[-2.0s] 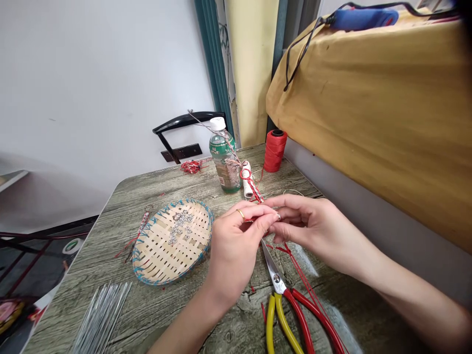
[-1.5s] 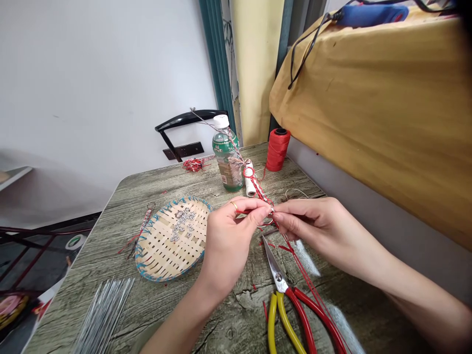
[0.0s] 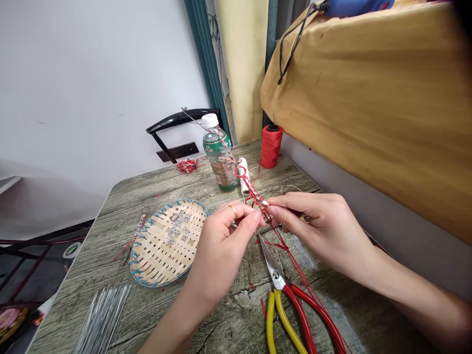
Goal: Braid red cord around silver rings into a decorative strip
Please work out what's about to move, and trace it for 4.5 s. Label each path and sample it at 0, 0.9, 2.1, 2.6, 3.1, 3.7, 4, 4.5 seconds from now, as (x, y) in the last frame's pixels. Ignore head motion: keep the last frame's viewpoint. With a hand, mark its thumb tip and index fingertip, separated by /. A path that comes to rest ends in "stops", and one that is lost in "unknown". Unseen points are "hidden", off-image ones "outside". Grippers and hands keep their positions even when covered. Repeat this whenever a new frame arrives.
left hand: (260, 212)/(267, 227) (263, 214)/(265, 207) (268, 214)/(249, 206) (272, 229)/(271, 227) (271, 284)/(268, 290) (277, 230)/(270, 219) (277, 226)/(272, 227) (274, 226)/(269, 229)
right hand: (271, 213)/(263, 219) (275, 218)/(266, 220) (272, 216)/(267, 213) (273, 210)/(267, 211) (301, 171)/(296, 185) (289, 218)/(279, 221) (278, 233)/(278, 240) (278, 232)/(282, 238)

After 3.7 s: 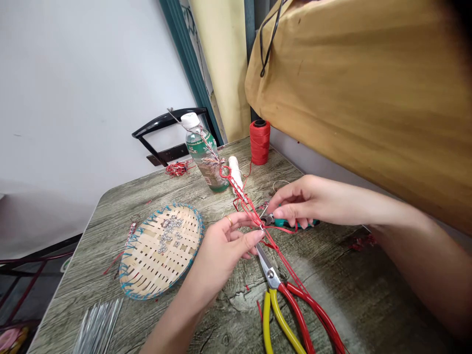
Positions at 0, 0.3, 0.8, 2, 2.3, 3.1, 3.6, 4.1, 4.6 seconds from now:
red cord braid with silver rings: (255, 214) (254, 214) (252, 213) (253, 211) (250, 208) (249, 208) (248, 205) (249, 208) (246, 204)
left hand: (265, 231)/(260, 219) (265, 226)/(261, 227) (263, 226)/(258, 229) (263, 227)/(258, 217) (254, 214)/(255, 217) (265, 220)/(258, 214) (254, 210)/(251, 211) (259, 248)/(267, 262) (240, 222)/(237, 208)
right hand: (276, 217)/(269, 220) (267, 233)/(267, 240) (266, 232)/(271, 238) (279, 216)/(290, 221) (255, 207)/(253, 213) (263, 210)/(264, 218) (261, 210)/(269, 217) (279, 217)/(281, 231) (252, 204)/(245, 209)

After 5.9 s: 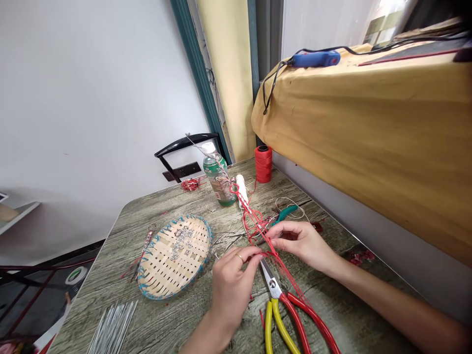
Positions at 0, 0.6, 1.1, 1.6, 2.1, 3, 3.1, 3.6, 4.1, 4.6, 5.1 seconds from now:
left hand: (258, 256)/(266, 253) (263, 259)/(270, 256) (255, 247)/(259, 248) (258, 246)/(259, 240) (259, 240)/(263, 236) (261, 243)/(258, 233) (262, 243)/(259, 232) (267, 240)/(268, 236) (263, 241)/(262, 236) (259, 268)/(272, 279) (248, 254)/(253, 240)
right hand: (271, 242)/(268, 240) (276, 239)/(279, 244) (275, 233)/(276, 239) (272, 235)/(269, 237) (271, 238)/(267, 240) (269, 239)/(267, 244) (269, 239)/(266, 243) (275, 238)/(269, 244) (280, 235)/(272, 236) (279, 243)/(269, 239) (270, 245)/(263, 244)

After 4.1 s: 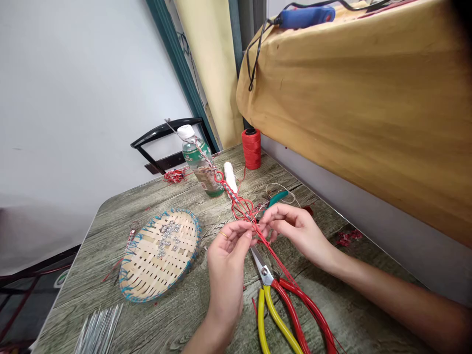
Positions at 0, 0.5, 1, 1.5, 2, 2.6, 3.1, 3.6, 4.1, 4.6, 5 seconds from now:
left hand: (252, 232)/(251, 226) (249, 260)/(263, 270) (238, 245)/(243, 230) (236, 236)/(248, 230) (246, 239)/(252, 236) (242, 240)/(246, 240) (242, 246)/(245, 241) (245, 237)/(254, 223) (251, 233)/(252, 233) (253, 233)/(256, 228) (253, 237)/(256, 231)
right hand: (271, 223)/(262, 225) (269, 231)/(259, 228) (261, 235)/(253, 235) (261, 234)/(254, 234) (261, 235)/(256, 236) (261, 235)/(256, 236) (260, 235)/(255, 236) (260, 235)/(255, 236) (261, 234)/(256, 234) (262, 232)/(258, 232) (269, 234)/(261, 239)

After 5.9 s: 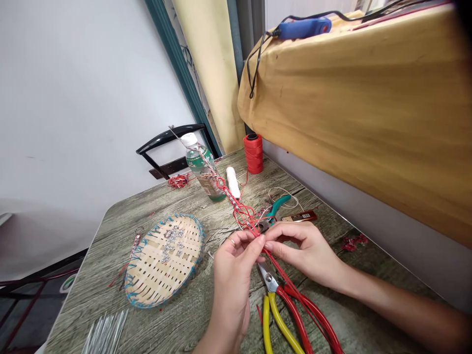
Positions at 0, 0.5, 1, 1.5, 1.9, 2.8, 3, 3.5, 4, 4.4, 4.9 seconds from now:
red cord braid with silver rings: (246, 215) (245, 215) (243, 215) (238, 210) stops
left hand: (264, 237)/(260, 236) (246, 233)/(250, 235) (229, 231)/(228, 230) (233, 250)/(241, 264) (237, 239)/(240, 242) (252, 251)/(258, 259) (247, 244)/(253, 251) (239, 219)/(238, 217) (239, 218)/(240, 220) (238, 217)/(239, 219) (238, 217)/(235, 217)
right hand: (265, 244)/(262, 248) (269, 240)/(267, 243) (271, 202)/(269, 208) (269, 201)/(270, 205) (253, 211)/(249, 212) (265, 238)/(253, 231) (257, 241)/(252, 239) (254, 218)/(258, 221) (251, 219)/(258, 225) (250, 215)/(260, 228) (254, 225)/(268, 231)

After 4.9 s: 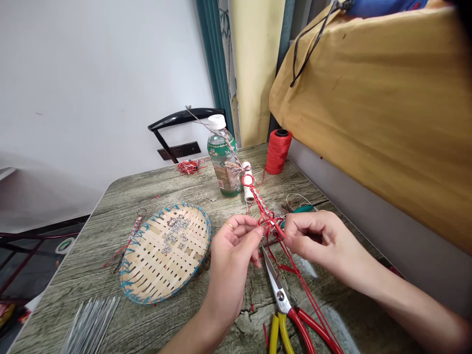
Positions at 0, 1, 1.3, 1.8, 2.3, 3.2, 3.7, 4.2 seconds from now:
red cord braid with silver rings: (268, 218) (269, 220) (278, 219) (273, 219) (268, 217) stops
left hand: (263, 225)/(258, 224) (258, 259)/(268, 263) (250, 223)/(257, 211) (278, 221)/(284, 212) (275, 220)/(267, 208) (279, 219)/(269, 210) (279, 220)/(271, 213) (278, 222)/(275, 218)
right hand: (286, 240)/(306, 254) (316, 221)/(307, 230) (308, 241)/(302, 224) (289, 215)/(285, 212) (276, 219)/(273, 220) (279, 219)/(273, 216) (277, 218)/(278, 221) (292, 191)/(293, 195)

